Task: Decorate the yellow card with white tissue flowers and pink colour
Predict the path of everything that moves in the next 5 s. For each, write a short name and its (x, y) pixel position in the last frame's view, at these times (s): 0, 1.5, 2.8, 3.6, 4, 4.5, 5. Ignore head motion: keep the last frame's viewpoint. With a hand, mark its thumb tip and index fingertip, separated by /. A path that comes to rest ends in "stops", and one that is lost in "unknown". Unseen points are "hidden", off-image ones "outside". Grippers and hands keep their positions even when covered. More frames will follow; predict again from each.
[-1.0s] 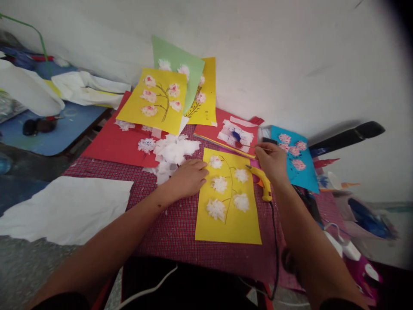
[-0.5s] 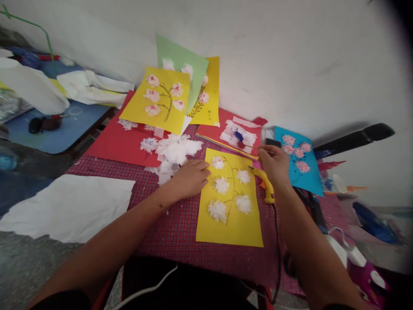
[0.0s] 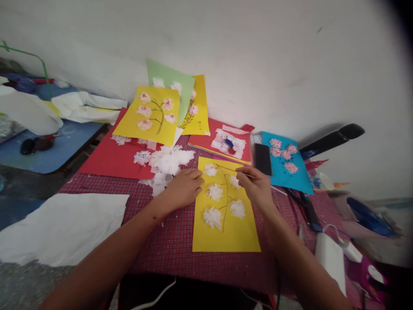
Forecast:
thin wooden paint stick: (234, 171) (231, 174) (232, 179) (249, 156) (247, 153) (229, 177) (228, 177)
right hand: (238, 174)/(237, 172) (233, 176)/(228, 176) (236, 183)/(231, 182) (250, 159)/(247, 159) (250, 156)/(248, 155) (234, 179)/(231, 178) (231, 179)/(229, 178)

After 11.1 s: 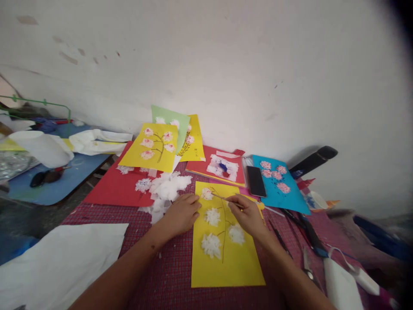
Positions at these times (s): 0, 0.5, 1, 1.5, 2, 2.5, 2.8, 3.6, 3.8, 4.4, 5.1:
thin wooden paint stick: (226, 200) (238, 177) (239, 179) (223, 199) (222, 199) (225, 199) (224, 200) (220, 195) (219, 196) (224, 197) (227, 197)
right hand: (230, 203)/(227, 202) (239, 179)/(237, 178) (240, 182)/(238, 181) (228, 203)/(224, 203) (227, 202)/(223, 202) (229, 202)/(225, 203) (229, 203)/(225, 204) (224, 199)/(218, 200) (224, 198)/(218, 199) (229, 201)/(225, 201) (233, 201)/(229, 200)

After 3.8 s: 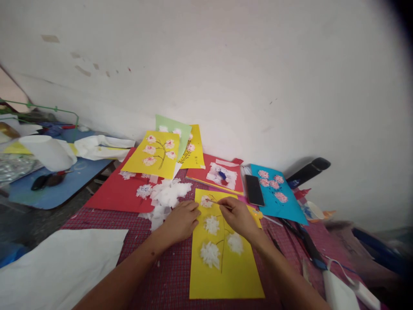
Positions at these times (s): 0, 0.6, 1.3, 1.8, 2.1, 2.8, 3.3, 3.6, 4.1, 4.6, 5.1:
thin wooden paint stick: (219, 203) (223, 205) (226, 205) (235, 187) (236, 188) (224, 210) (224, 210) (226, 208) (223, 206) (221, 203) (221, 204)
right hand: (223, 206)/(217, 207) (229, 209)/(224, 209) (232, 209)/(228, 208) (237, 190)/(234, 189) (238, 190)/(235, 190) (228, 215)/(224, 215) (228, 214)/(223, 213) (229, 212)/(224, 212) (227, 210)/(223, 209) stops

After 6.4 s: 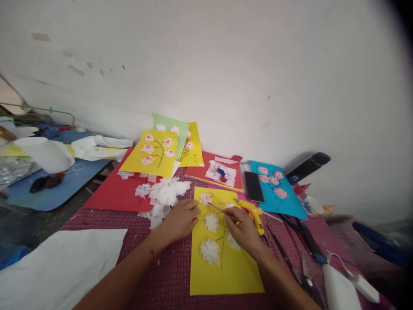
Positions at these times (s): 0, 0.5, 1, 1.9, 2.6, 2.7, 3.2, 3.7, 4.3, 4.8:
thin wooden paint stick: (222, 212) (227, 208) (234, 186) (224, 211) (224, 212) (225, 212) (218, 204) (213, 198) (213, 203) (211, 206)
right hand: (227, 216)/(223, 216) (234, 213)/(229, 212) (234, 186)/(231, 186) (228, 216)/(224, 215) (230, 217)/(225, 217) (230, 217)/(226, 216) (221, 206)/(216, 207) (218, 201)/(212, 203) (218, 205)/(212, 205) (218, 210)/(212, 209)

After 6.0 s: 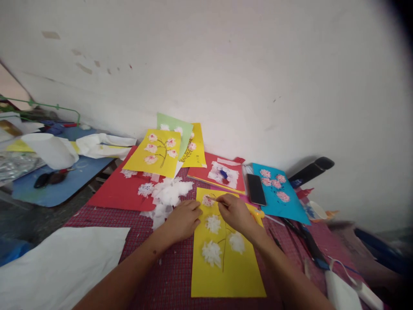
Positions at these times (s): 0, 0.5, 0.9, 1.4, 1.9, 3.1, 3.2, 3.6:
thin wooden paint stick: (217, 201) (217, 200) (226, 198) (230, 205) (243, 192) (245, 215) (242, 230) (232, 237)
right hand: (222, 204)/(216, 203) (221, 202)/(216, 203) (231, 201)/(224, 200) (234, 209)/(229, 209) (246, 197)/(240, 195) (251, 221)/(246, 220) (249, 239)/(244, 237) (240, 248)/(232, 245)

